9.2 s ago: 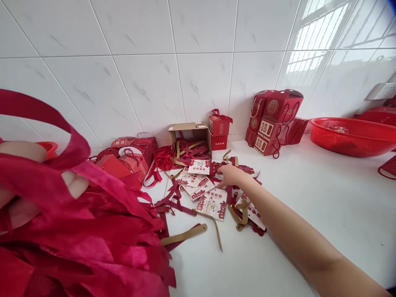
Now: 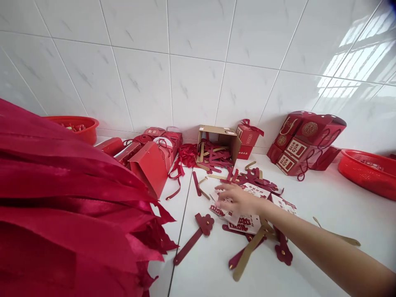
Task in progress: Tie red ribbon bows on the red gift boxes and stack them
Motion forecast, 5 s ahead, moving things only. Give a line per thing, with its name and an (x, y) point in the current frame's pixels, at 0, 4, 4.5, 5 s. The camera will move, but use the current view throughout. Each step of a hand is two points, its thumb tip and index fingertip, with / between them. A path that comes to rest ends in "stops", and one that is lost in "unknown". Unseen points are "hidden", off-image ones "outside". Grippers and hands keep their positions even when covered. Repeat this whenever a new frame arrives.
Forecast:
bunch of red satin ribbons: hidden (203, 215) (181, 179) (221, 204)
white and red printed card: (243, 219) (295, 220) stops
pile of maroon and tan handle straps: (257, 233) (319, 240) stops
right hand: (216, 206)/(218, 205) (213, 215)/(210, 216) (225, 178)/(208, 182) (218, 209)/(214, 199)

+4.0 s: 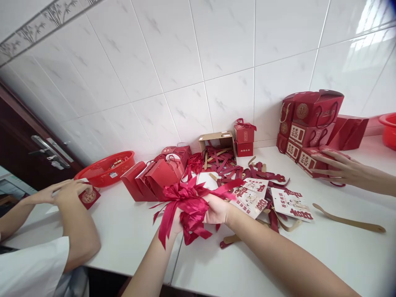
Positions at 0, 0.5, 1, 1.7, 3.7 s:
bunch of red satin ribbons: (189, 206) (178, 184) (201, 197) (208, 232) (210, 185)
left hand: (183, 189)/(189, 194) (171, 176)/(172, 173) (207, 194)/(201, 182) (229, 228)/(217, 190) (213, 215)/(204, 230)
right hand: (194, 206)/(192, 207) (202, 179)/(196, 183) (193, 200)/(195, 195) (203, 210)/(198, 209) (216, 172)/(217, 174)

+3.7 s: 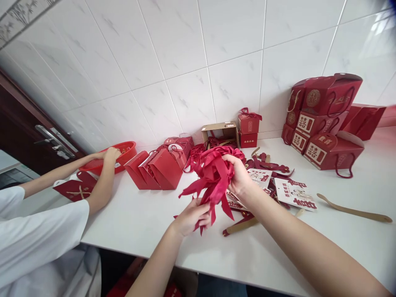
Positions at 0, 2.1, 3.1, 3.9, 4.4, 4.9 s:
bunch of red satin ribbons: (212, 173) (195, 215) (183, 221) (193, 147) stops
right hand: (219, 159)/(219, 161) (189, 189)/(182, 201) (192, 200)/(183, 206) unknown

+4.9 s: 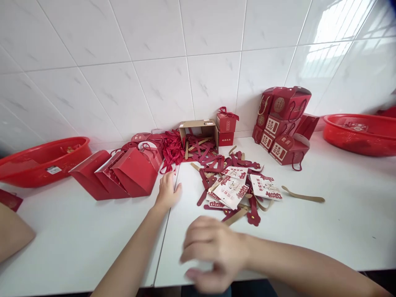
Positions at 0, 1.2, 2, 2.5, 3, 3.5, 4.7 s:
white and red printed card: (230, 191) (197, 186) (183, 176) (173, 173) (170, 178) (167, 172) (196, 189)
white and red printed card: (265, 186) (265, 186) (221, 171) (221, 168) (206, 161) stops
white and red printed card: (236, 174) (205, 169) (202, 171) stops
long tan handle strap: (303, 196) (242, 186) (237, 189) (225, 194) stops
pile of maroon and tan handle straps: (243, 205) (216, 199) (206, 191) (197, 193) stops
left hand: (179, 183)/(176, 172) (192, 194)/(192, 177) (186, 180)/(182, 170) (173, 175)/(175, 173) (178, 178)/(179, 173) (171, 172)/(177, 169) (188, 185)/(183, 179)
right hand: (191, 268)/(182, 272) (238, 213)/(236, 197) (240, 183)/(226, 175) (224, 174)/(216, 166) (207, 161)/(203, 167) (207, 165)/(207, 165) (206, 166)/(210, 158)

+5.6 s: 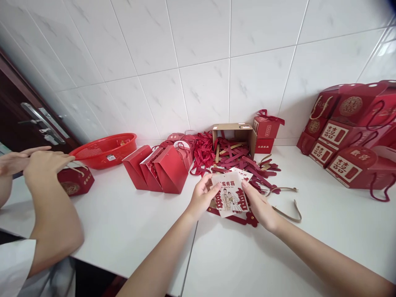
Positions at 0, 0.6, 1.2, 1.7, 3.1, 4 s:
white and red printed card: (229, 194) (233, 179) (196, 170) (199, 173) (197, 173) (227, 207)
white and red printed card: (241, 177) (212, 178) (187, 167) (190, 169) (190, 168) hidden
white and red printed card: hidden hidden (224, 193) (223, 198) (237, 208) (250, 228)
left hand: (222, 184)/(220, 177) (206, 175)/(205, 173) (192, 170)/(178, 166) (195, 172)/(183, 166) (197, 173)/(189, 164) (238, 220)/(235, 195)
right hand: (241, 181)/(227, 176) (240, 180)/(240, 175) (233, 193)/(240, 194) (230, 205)/(229, 188) (235, 182)/(236, 182) (233, 212)/(234, 189)

